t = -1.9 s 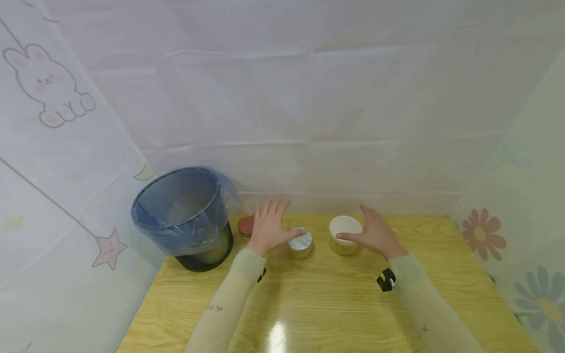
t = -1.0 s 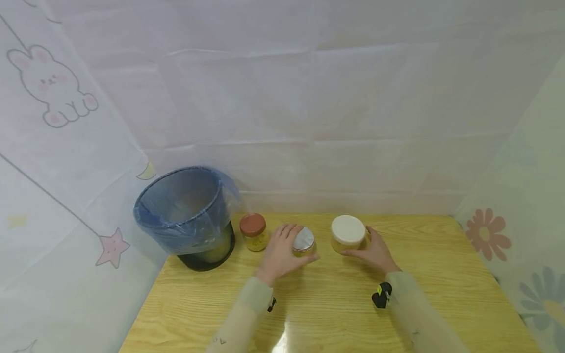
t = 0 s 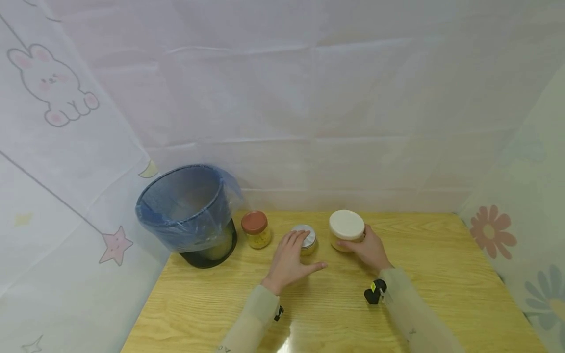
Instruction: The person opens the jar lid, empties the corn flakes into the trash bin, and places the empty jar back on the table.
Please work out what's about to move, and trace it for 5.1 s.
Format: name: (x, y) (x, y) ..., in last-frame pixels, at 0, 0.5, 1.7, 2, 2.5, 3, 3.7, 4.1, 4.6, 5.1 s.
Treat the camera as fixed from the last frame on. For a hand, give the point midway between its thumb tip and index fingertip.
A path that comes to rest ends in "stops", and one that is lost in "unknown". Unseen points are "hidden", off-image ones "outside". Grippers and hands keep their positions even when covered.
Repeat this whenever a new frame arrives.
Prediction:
clear plastic jar: (345, 237) (334, 235) (314, 245) (315, 247) (315, 248) (317, 254) (310, 255) (309, 252) (314, 253) (315, 254)
white plastic lid: (346, 224) (335, 219) (316, 230) (317, 232) (318, 232) (319, 239) (312, 239) (311, 235) (317, 239) (318, 239)
right hand: (354, 233) (342, 230) (318, 233) (318, 235) (319, 235) (322, 242) (341, 233) (331, 239) (321, 241) (330, 241)

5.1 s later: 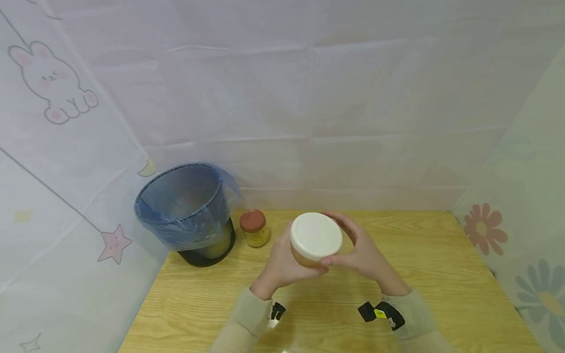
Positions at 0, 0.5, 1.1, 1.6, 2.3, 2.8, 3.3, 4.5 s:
right hand: (328, 237) (338, 234) (319, 239) (326, 235) (338, 229) (318, 238) (323, 235) (325, 241)

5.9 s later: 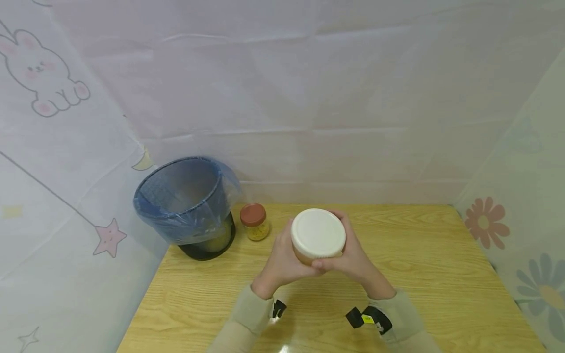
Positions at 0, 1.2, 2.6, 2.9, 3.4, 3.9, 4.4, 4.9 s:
clear plastic jar: (315, 248) (306, 245) (231, 224) (206, 224) (161, 227) (144, 222) (141, 214) (140, 208)
white plastic lid: (318, 232) (347, 216) (352, 220) (357, 224) (362, 226) stops
yellow corn flakes: hidden (307, 246) (233, 227) (208, 228) (163, 235) (142, 233) (139, 224) (135, 217)
left hand: (324, 243) (318, 248) (242, 225) (216, 225) (167, 227) (144, 219) (142, 214) (139, 209)
right hand: (324, 237) (353, 218) (356, 217) (362, 221) (366, 223) stops

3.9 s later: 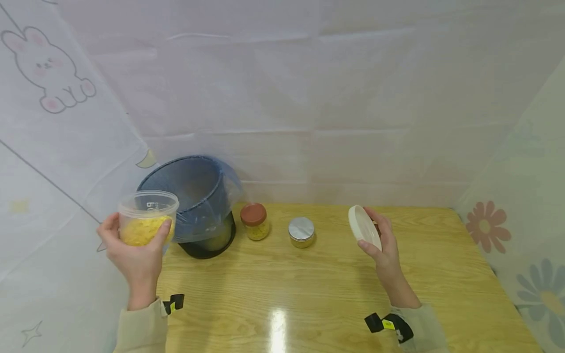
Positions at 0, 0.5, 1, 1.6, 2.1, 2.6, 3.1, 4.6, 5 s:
clear plastic jar: (147, 221) (145, 212) (144, 207) (150, 201) stops
yellow corn flakes: (146, 231) (143, 223) (139, 216) (149, 209) (157, 207) (160, 208) (163, 206) (158, 212) (159, 212)
left hand: (148, 217) (146, 212) (143, 208) (147, 202) (150, 202) stops

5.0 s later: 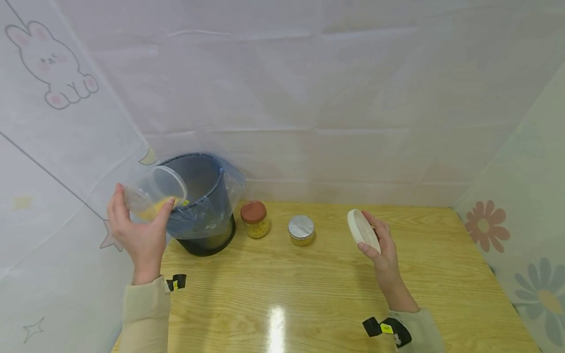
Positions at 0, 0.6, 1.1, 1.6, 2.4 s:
clear plastic jar: (154, 194) (156, 193) (166, 190) (176, 191) (177, 183)
left hand: (150, 193) (152, 191) (164, 184) (176, 184) (180, 174)

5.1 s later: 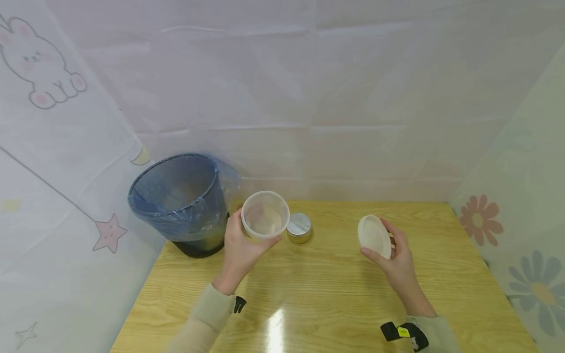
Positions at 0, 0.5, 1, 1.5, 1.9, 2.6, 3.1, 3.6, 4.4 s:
clear plastic jar: (264, 218) (303, 251) (338, 263) (347, 243) (355, 232) (370, 226) (376, 228) stops
white plastic lid: (374, 237) (382, 248) (385, 260) (387, 259) (382, 254) (400, 236) (404, 232) (407, 235) (408, 235)
left hand: (271, 223) (308, 254) (341, 266) (349, 247) (354, 237) (366, 240) (371, 245) (358, 234) (310, 220)
right hand: (380, 236) (388, 246) (392, 260) (395, 260) (389, 256) (410, 238) (411, 235) (418, 234) (412, 218)

